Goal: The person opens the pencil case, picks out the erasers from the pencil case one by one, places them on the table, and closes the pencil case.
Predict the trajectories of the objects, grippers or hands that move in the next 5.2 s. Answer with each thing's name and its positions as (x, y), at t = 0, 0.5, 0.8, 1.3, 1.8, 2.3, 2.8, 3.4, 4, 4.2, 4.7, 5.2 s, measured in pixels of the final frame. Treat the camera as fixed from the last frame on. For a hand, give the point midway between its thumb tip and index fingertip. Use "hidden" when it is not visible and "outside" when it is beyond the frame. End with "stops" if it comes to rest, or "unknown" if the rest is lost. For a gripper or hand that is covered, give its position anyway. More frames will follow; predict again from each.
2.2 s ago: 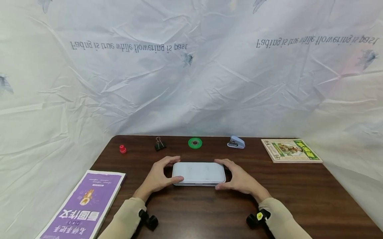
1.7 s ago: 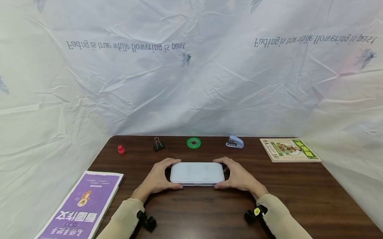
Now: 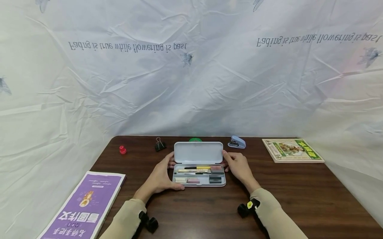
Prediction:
gray eraser: (218, 173) (218, 173) (218, 173) (218, 173) (215, 172) (221, 162) (260, 161) (263, 171) stops
right hand: (223, 156) (223, 157) (225, 156) (227, 152) (216, 172) (225, 164) (261, 164) (266, 176) (245, 151) (233, 149) (217, 169) (215, 173)

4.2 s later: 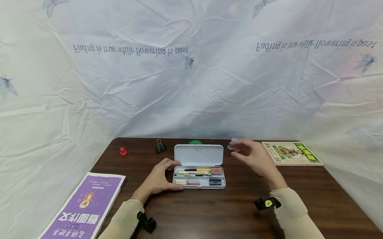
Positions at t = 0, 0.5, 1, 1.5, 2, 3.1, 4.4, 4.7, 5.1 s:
salmon red eraser: (216, 171) (216, 171) (215, 170) (224, 164) (264, 170) (269, 185) stops
right hand: (233, 151) (217, 171) (215, 174) (224, 166) (266, 174) (255, 166) (213, 182) (214, 182) (217, 174)

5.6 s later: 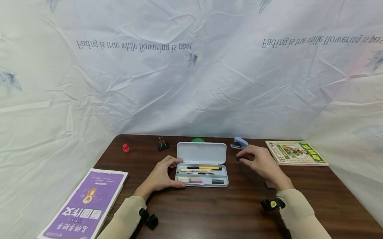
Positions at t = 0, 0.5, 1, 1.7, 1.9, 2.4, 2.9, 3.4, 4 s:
black eraser: (241, 159) (242, 168) stops
blue-gray eraser: (218, 182) (218, 182) (218, 182) (218, 182) (215, 182) (220, 173) (242, 169) (248, 182) (250, 183)
right hand: (241, 160) (241, 171) (237, 157) (217, 180) (216, 183) (222, 174) (245, 171) (248, 184) (249, 174)

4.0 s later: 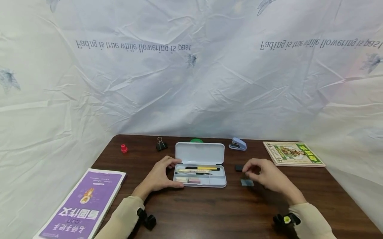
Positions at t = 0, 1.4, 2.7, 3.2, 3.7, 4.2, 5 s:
pale green eraser: (194, 179) (194, 179) (197, 170) (229, 158) (266, 178) (272, 198) (275, 199)
right hand: (247, 174) (192, 177) (197, 172) (232, 160) (269, 183) (275, 203) (269, 188)

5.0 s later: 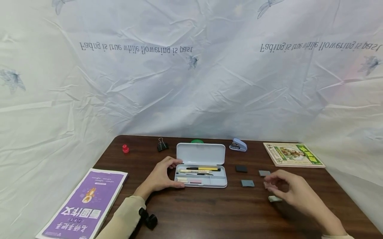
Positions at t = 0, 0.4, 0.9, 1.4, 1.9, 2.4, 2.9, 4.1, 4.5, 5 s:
light pink eraser: (196, 183) (196, 183) (196, 183) (196, 183) (194, 181) (201, 172) (235, 162) (280, 209) (281, 213) (282, 213)
right hand: (269, 188) (248, 168) (216, 160) (194, 177) (193, 183) (201, 174) (237, 163) (281, 213) (281, 219) (279, 201)

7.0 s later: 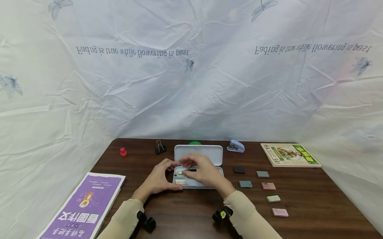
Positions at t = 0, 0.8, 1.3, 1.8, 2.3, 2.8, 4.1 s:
cream eraser: (181, 181) (179, 182) (180, 180) (187, 171) (216, 157) (246, 173) (251, 197)
right hand: (181, 168) (177, 183) (179, 182) (186, 173) (217, 160) (248, 176) (240, 181)

